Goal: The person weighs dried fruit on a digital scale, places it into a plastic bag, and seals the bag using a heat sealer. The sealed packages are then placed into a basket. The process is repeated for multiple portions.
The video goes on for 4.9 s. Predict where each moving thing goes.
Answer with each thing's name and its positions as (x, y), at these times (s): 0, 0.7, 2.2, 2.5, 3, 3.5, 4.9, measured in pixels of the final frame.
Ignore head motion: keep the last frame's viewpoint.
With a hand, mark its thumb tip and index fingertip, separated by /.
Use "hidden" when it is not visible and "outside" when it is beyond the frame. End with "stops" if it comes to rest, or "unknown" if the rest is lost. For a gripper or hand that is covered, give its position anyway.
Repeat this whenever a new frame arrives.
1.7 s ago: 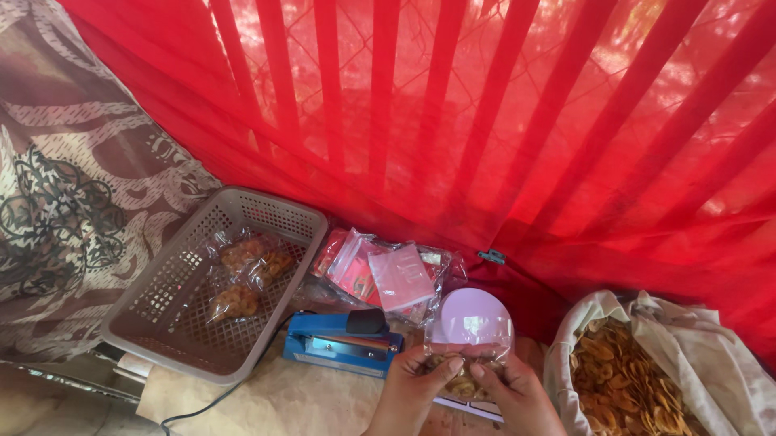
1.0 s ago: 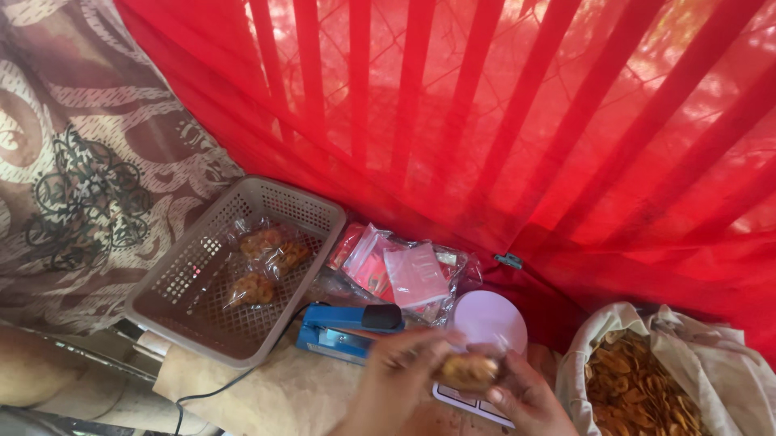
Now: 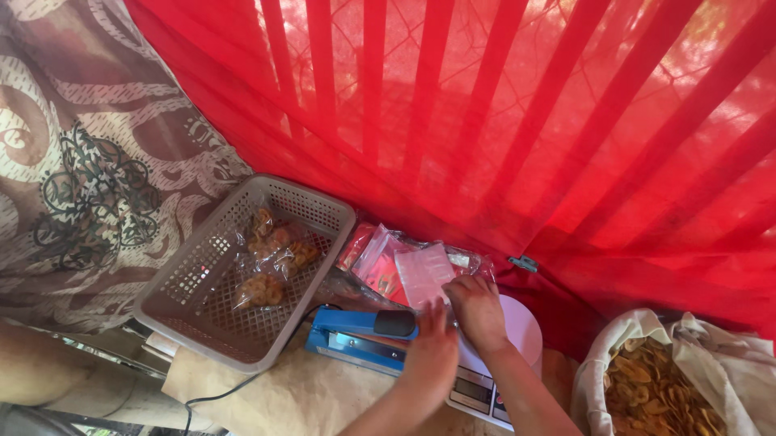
small clear plastic bag: (427, 279) (433, 275) (559, 343) (569, 347) (568, 342) (574, 350) (594, 359)
left hand: (448, 345)/(446, 335) (435, 316)/(431, 286) (532, 349)/(522, 344) (539, 353)/(541, 347) (554, 359)/(566, 346) (562, 365)/(571, 343) (586, 378)/(591, 342)
right hand: (452, 301)/(447, 289) (451, 312)/(443, 295) (550, 352)/(561, 335) (598, 364)/(596, 344) (645, 398)/(646, 387) (610, 358)/(603, 349) (598, 363)/(604, 358)

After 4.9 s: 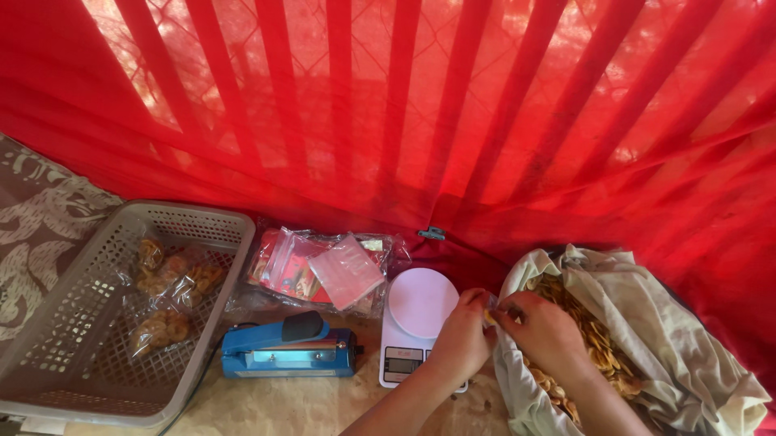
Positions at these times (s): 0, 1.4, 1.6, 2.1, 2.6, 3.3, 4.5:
right hand: (496, 314)/(501, 308) (519, 323)/(517, 312) (541, 315)/(541, 308) (498, 307)/(500, 296) (545, 325)/(545, 320) (534, 334)/(537, 328) (503, 311)/(506, 306)

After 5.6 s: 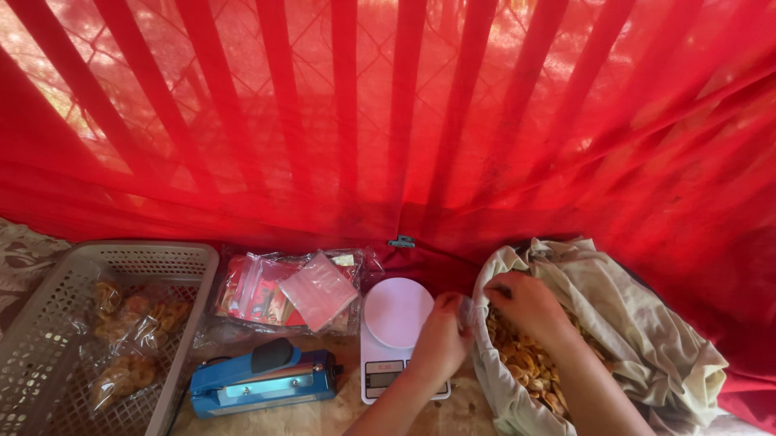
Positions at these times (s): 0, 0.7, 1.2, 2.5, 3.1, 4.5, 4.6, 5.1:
left hand: (468, 329)/(463, 299) (462, 317)/(455, 290) (459, 317)/(449, 285) (460, 321)/(453, 289) (467, 321)/(461, 294) (464, 325)/(456, 292) (462, 321)/(453, 288) (465, 327)/(457, 294)
right hand: (489, 293)/(487, 286) (498, 302)/(495, 296) (494, 324)/(497, 319) (497, 319)/(501, 311) (474, 300)/(478, 297) (496, 300)/(498, 295) (500, 314)/(503, 311) (508, 312)/(508, 305)

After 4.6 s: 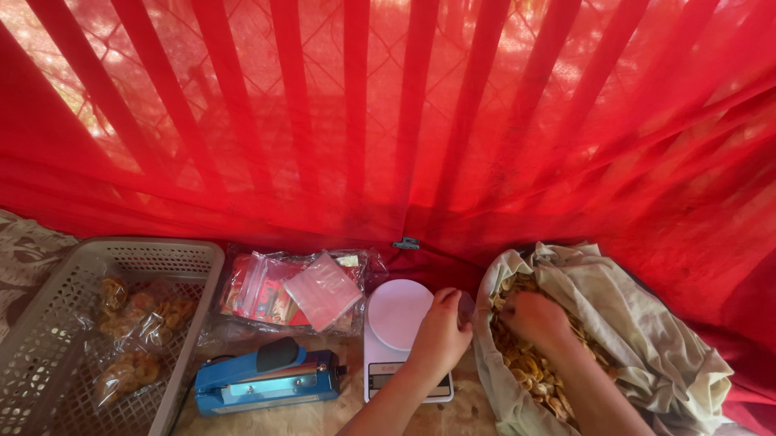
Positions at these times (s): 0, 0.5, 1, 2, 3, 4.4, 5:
small clear plastic bag: (466, 311) (467, 314) (480, 319) (495, 329) (467, 316) stops
left hand: (467, 323)/(459, 291) (470, 330)/(462, 297) (485, 333)/(483, 311) (502, 333)/(504, 326) (470, 327)/(470, 296) (473, 322)/(466, 292) (468, 322)/(463, 293)
right hand: (504, 317)/(507, 314) (513, 315)/(513, 308) (493, 311)/(489, 311) (509, 324)/(501, 313) (479, 307)/(484, 304) (514, 309)/(516, 315) (490, 307)/(499, 308)

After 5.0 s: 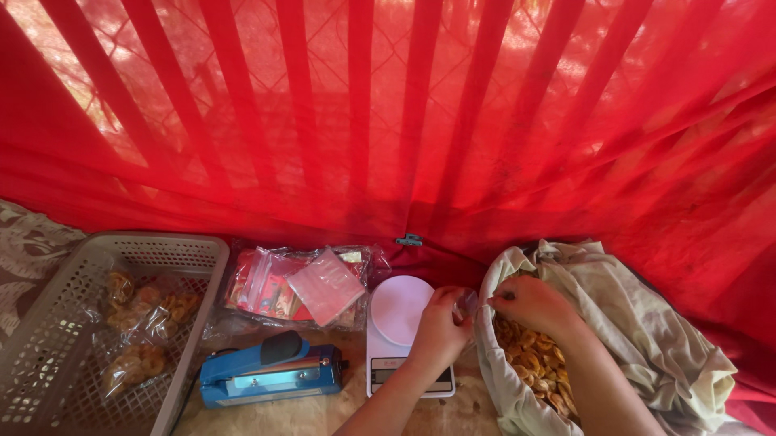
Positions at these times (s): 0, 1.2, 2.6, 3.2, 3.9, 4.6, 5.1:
small clear plastic bag: (464, 309) (473, 315) (427, 285) (432, 303) (447, 309) stops
left hand: (470, 317)/(466, 290) (483, 321)/(484, 302) (422, 289)/(420, 259) (423, 304)/(424, 276) (440, 310)/(441, 283) stops
right hand: (492, 303)/(501, 304) (493, 309)/(498, 317) (502, 326)/(502, 321) (508, 315)/(506, 313) (465, 294)/(460, 280) (499, 297)/(498, 293) (515, 346)/(508, 339)

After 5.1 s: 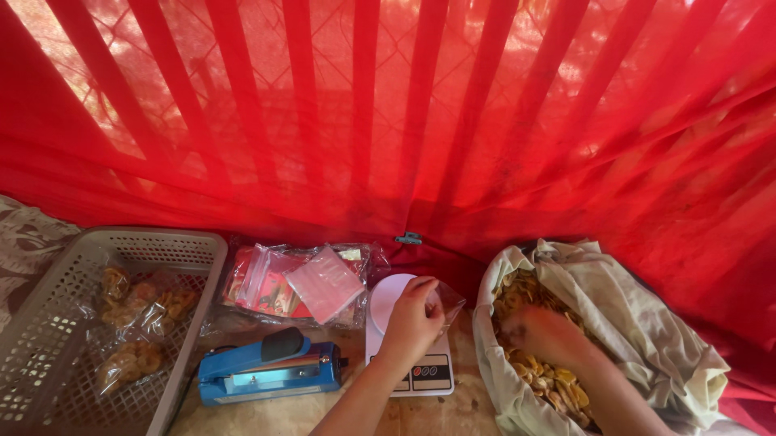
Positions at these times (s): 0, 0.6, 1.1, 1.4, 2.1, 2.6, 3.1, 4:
right hand: (513, 340)/(506, 334) (522, 304)/(515, 292) (508, 351)/(505, 343) (519, 341)/(518, 338) (509, 366)/(501, 355) (514, 320)/(510, 313) (516, 363)/(501, 349) (515, 346)/(501, 330)

